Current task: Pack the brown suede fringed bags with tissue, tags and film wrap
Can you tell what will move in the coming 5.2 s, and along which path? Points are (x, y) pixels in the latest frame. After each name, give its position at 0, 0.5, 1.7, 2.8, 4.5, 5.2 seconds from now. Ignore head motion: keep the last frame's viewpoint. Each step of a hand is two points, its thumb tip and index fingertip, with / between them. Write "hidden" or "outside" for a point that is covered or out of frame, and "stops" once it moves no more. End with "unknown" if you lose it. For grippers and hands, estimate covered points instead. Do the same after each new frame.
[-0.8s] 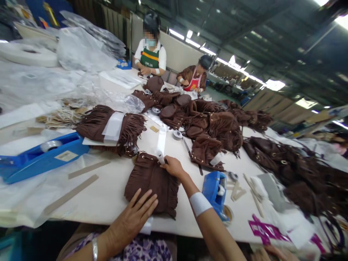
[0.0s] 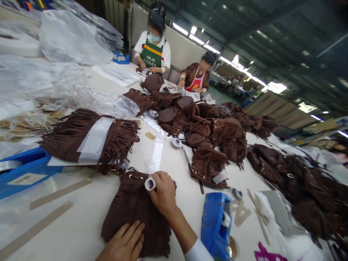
brown suede fringed bag: (139, 214) (144, 208) (142, 208) (140, 213) (142, 201) (142, 201)
white tissue-wrapped tassel roll: (151, 184) (157, 192) (154, 195) (152, 199) (150, 196) (150, 196)
left hand: (147, 258)/(144, 238) (147, 200)/(150, 183) (140, 203)/(153, 187) (136, 206)/(152, 189) (143, 233)/(141, 205) outside
right hand: (149, 187)/(149, 178) (159, 188)/(153, 180) (161, 205)/(160, 186) (166, 192)/(162, 179) unknown

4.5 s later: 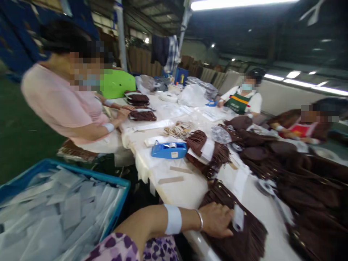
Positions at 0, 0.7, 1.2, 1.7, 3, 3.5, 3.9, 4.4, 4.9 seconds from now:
brown suede fringed bag: (235, 225) (235, 225) (235, 225) (235, 225) (231, 219) (229, 218) stops
white rectangular foam pad: hidden hidden hidden (84, 194) outside (223, 260) (221, 247) (228, 254) (231, 255)
left hand: (236, 237)/(232, 214) (113, 195)/(111, 190) (80, 204)/(76, 203) (87, 200)/(81, 207) (222, 236)/(240, 229) (208, 213)/(224, 219) (213, 218)/(225, 220) (213, 217)/(221, 223) (218, 225)/(242, 234)

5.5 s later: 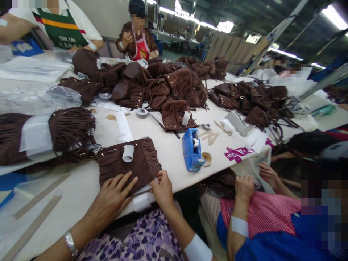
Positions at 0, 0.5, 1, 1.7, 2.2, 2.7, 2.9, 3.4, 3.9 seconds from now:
white rectangular foam pad: (136, 198) (139, 190) hidden hidden hidden hidden hidden hidden hidden
left hand: (130, 194)/(137, 178) (127, 192)/(140, 180) (125, 192)/(139, 181) (146, 180)/(150, 165) (145, 178)/(149, 163) (139, 183)/(137, 166) (108, 194)/(107, 178) (102, 155)/(102, 156) (93, 151)/(94, 139)
right hand: (153, 182)/(158, 177) (154, 181)/(158, 175) (147, 186)/(145, 178) (161, 169)/(158, 164) (175, 158)/(173, 159) (136, 167)/(133, 160) (133, 169)/(132, 162) (134, 169)/(131, 162) (136, 168)/(133, 161)

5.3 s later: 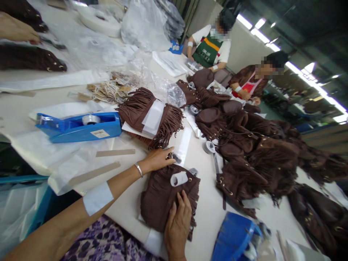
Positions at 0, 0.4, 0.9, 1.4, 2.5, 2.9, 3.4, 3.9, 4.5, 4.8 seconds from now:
left hand: (175, 161)/(174, 149) (143, 191)/(150, 184) (137, 200)/(143, 203) (132, 206)/(138, 205) (136, 208)/(149, 198) (153, 208)/(147, 197) (153, 224)/(149, 205) (143, 221)/(150, 218) (150, 196)/(155, 183) (174, 188)/(185, 176)

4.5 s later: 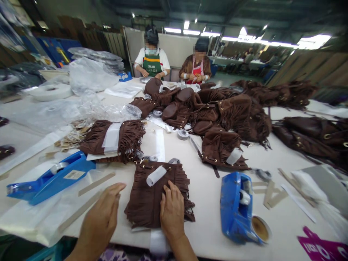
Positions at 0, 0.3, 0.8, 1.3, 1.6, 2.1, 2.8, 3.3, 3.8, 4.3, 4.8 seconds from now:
brown suede fringed bag: (159, 196) (159, 196) (159, 196) (159, 196) (159, 196) (159, 196) (157, 191) (157, 188) (156, 190) (156, 188) (157, 193)
white tissue-wrapped tassel roll: (156, 175) (157, 175) (165, 180) (163, 182) (162, 180) (163, 180) (165, 185) stops
left hand: (119, 197)/(123, 186) (149, 182)/(154, 167) (157, 187)/(168, 181) (156, 178)/(160, 169) (154, 179)/(160, 170) (154, 181)/(159, 170) (159, 182)/(163, 170) (159, 184)/(164, 173) (159, 185)/(164, 174) (159, 184)/(165, 172) (160, 182)/(165, 171)
right hand: (166, 197)/(164, 187) (167, 197)/(164, 187) (166, 195)/(167, 180) (161, 194)/(163, 179) (162, 183)/(161, 180) (164, 185)/(161, 184) (172, 162)/(169, 161) (176, 166)/(172, 170) (177, 167)/(178, 170) (173, 162)/(176, 165) (174, 163)/(175, 162)

